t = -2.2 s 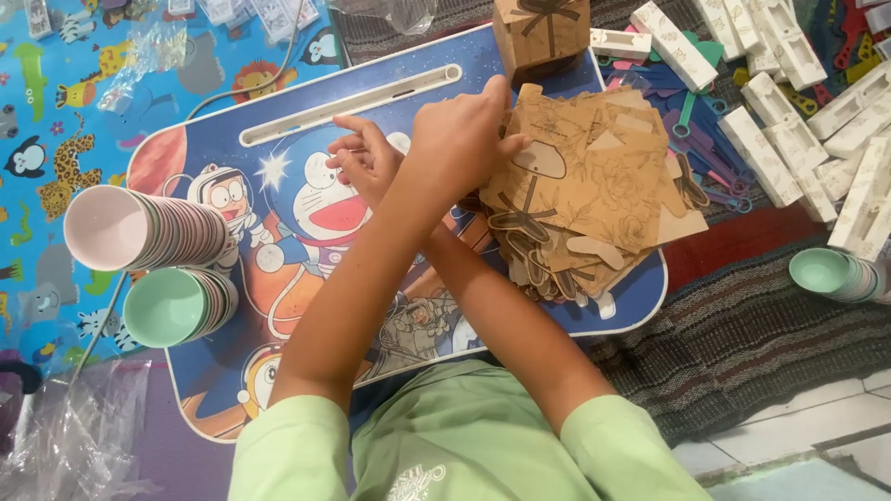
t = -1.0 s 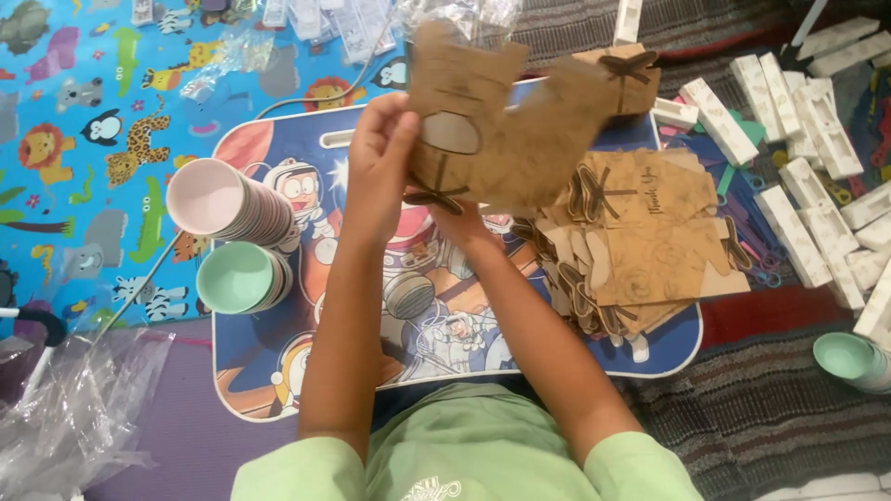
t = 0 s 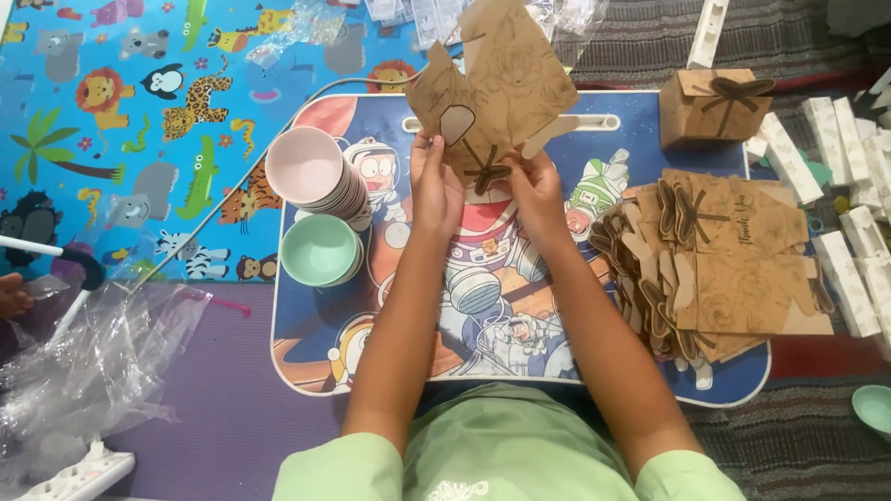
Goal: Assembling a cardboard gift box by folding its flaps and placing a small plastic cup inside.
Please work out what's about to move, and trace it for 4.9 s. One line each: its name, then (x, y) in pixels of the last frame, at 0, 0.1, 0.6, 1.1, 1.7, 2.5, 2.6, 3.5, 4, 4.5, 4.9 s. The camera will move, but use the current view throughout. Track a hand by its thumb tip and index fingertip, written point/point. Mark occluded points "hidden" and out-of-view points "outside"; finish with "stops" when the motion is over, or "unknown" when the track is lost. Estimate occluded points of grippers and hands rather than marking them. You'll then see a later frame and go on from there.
brown cardboard gift box with window: (494, 100) (492, 98) (490, 99) (476, 90) stops
left hand: (438, 136)/(432, 127) (438, 137)/(431, 128) (436, 137)/(424, 124) stops
right hand: (507, 161)/(504, 143) (508, 158)/(503, 142) (515, 143)/(513, 126) (510, 135)/(504, 118) (512, 134)/(504, 119) (514, 132)/(508, 118) (513, 132)/(507, 118) (515, 132)/(507, 120) (521, 130)/(509, 121) stops

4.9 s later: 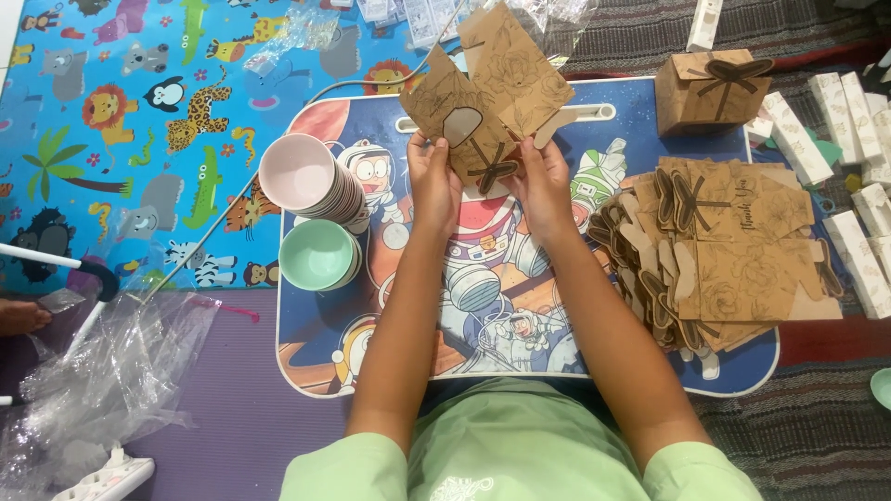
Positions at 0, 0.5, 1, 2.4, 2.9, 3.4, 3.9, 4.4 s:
left hand: (441, 142)/(430, 127) (441, 142)/(430, 126) (442, 141)/(431, 125) (444, 142)/(433, 126) (492, 146)/(403, 109) (521, 164)/(477, 106) (506, 155)/(498, 129) (488, 150)/(486, 147)
right hand: (530, 140)/(517, 133) (529, 142)/(521, 130) (531, 140)/(525, 132) (526, 145)/(527, 129) (530, 141)/(537, 123) (520, 148)/(527, 126) (514, 147)/(518, 123) (509, 149)/(510, 132)

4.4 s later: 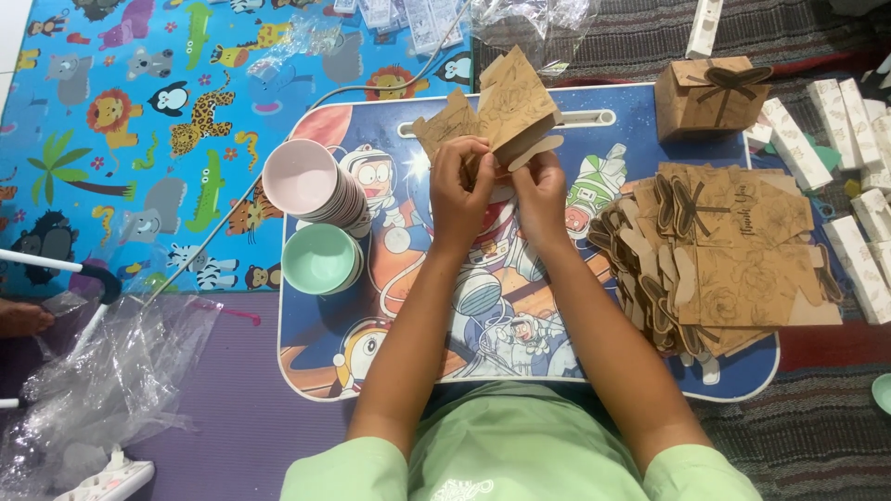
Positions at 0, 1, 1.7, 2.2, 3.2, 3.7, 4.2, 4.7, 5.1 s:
brown cardboard gift box with window: (498, 114) (495, 113) (522, 111) (530, 107) (511, 117) (506, 116) (503, 113) (524, 108) (528, 113)
left hand: (489, 155)/(487, 153) (483, 152)/(483, 154) (516, 168)/(514, 158) (520, 176)/(516, 143) (500, 163)/(490, 152) (493, 157)/(481, 139) (488, 155)/(482, 143) (509, 170)/(494, 141) (489, 154)/(434, 111)
right hand: (510, 154)/(510, 138) (505, 157)/(518, 141) (509, 162)/(528, 152) (507, 148)/(527, 135) (504, 158)/(516, 142) (516, 151)/(524, 150) (500, 157)/(521, 134) (518, 157)/(528, 137) (523, 161)/(533, 143)

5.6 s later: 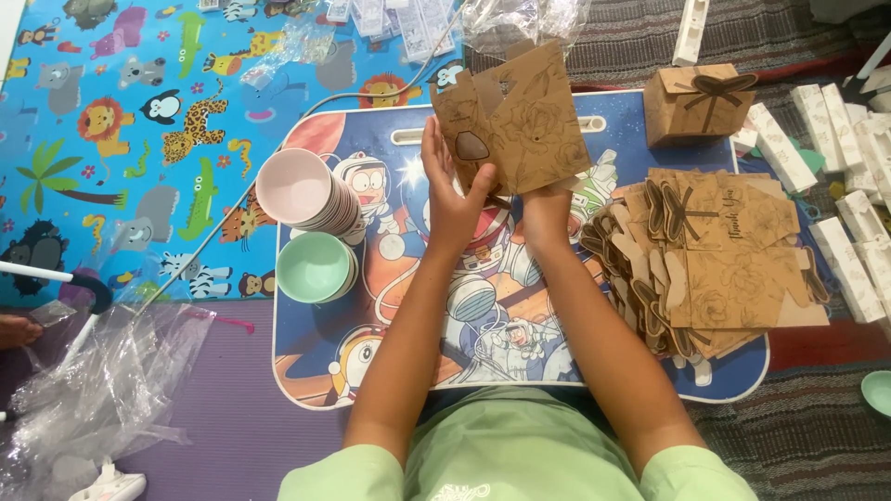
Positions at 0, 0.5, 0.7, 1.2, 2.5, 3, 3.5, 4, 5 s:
brown cardboard gift box with window: (512, 125) (508, 129) (504, 129) (499, 133) (457, 119) (464, 117) (492, 117) (511, 118) (479, 115)
left hand: (491, 163)/(424, 116) (497, 166)/(426, 115) (504, 170)/(428, 114) (493, 169)/(427, 115) (486, 167)/(405, 134) (497, 167)/(427, 132) (524, 183)/(463, 143) (513, 183)/(456, 124) (479, 163)/(424, 112)
right hand: (519, 170)/(526, 160) (513, 166)/(523, 149) (507, 165)/(522, 143) (497, 163)/(525, 128) (494, 171)/(512, 123) (474, 189)/(515, 121) (479, 185)/(532, 121) (516, 164)/(547, 124) (514, 165)/(546, 117)

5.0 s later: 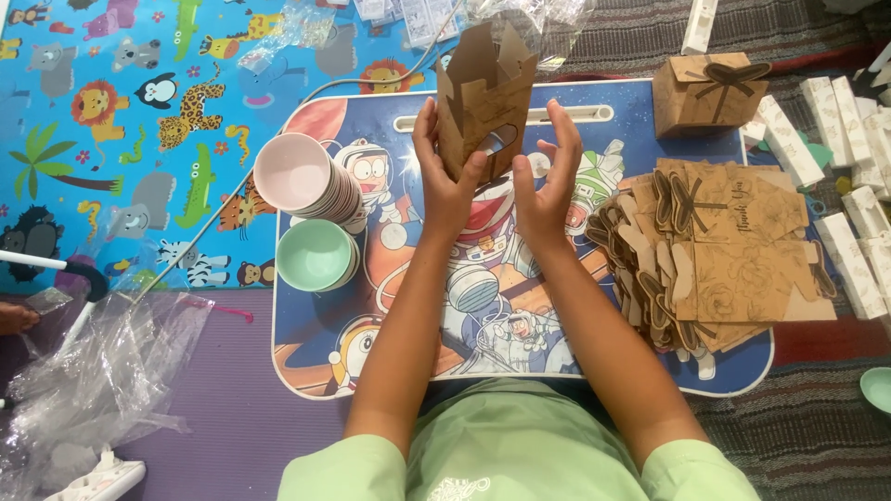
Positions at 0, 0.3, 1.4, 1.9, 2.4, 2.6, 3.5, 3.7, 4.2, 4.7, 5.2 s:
brown cardboard gift box with window: (484, 103) (506, 110) (519, 125) (522, 129) (520, 128) (518, 130) (489, 115) (484, 118) (487, 120) (508, 112) (497, 109)
left hand: (484, 153)/(427, 100) (503, 158)/(443, 98) (510, 178)/(456, 106) (511, 179)/(450, 107) (517, 182)/(457, 107) (517, 181)/(456, 107) (458, 162)/(428, 101) (449, 162)/(428, 98) (443, 156)/(430, 104) (512, 169)/(457, 110) (517, 165)/(467, 109)
right hand: (520, 155)/(554, 106) (543, 148)/(557, 108) (573, 146)/(559, 144) (582, 141)/(561, 159) (563, 140)/(567, 156) (557, 141)/(574, 144) (514, 160)/(552, 100) (505, 164)/(549, 97) (501, 171)/(554, 103) (497, 161)/(584, 111) (474, 171)/(565, 111)

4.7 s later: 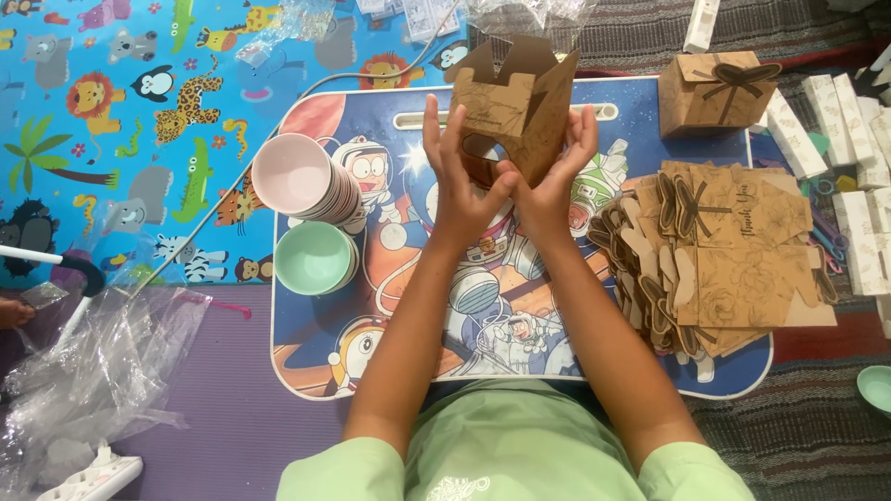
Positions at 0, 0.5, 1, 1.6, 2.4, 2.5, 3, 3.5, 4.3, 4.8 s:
brown cardboard gift box with window: (512, 111) (501, 108) (497, 111) (495, 104) (523, 114) (525, 114) (531, 116) (533, 114) (536, 117) (546, 116)
left hand: (515, 170)/(460, 108) (520, 165)/(470, 107) (505, 152)/(462, 102) (501, 153)/(463, 106) (522, 172)/(510, 127) (523, 176)/(514, 129) (524, 178)/(523, 136) (525, 174)/(539, 144) (520, 173)/(536, 146) (532, 175)/(545, 153)
right hand: (500, 161)/(590, 111) (475, 171)/(570, 110) (483, 167)/(566, 111) (506, 158)/(564, 106) (577, 137)/(585, 112) (579, 137)/(586, 116) (585, 138)/(592, 117) (581, 137)/(595, 121) (596, 139)/(585, 132) (586, 133)/(591, 113)

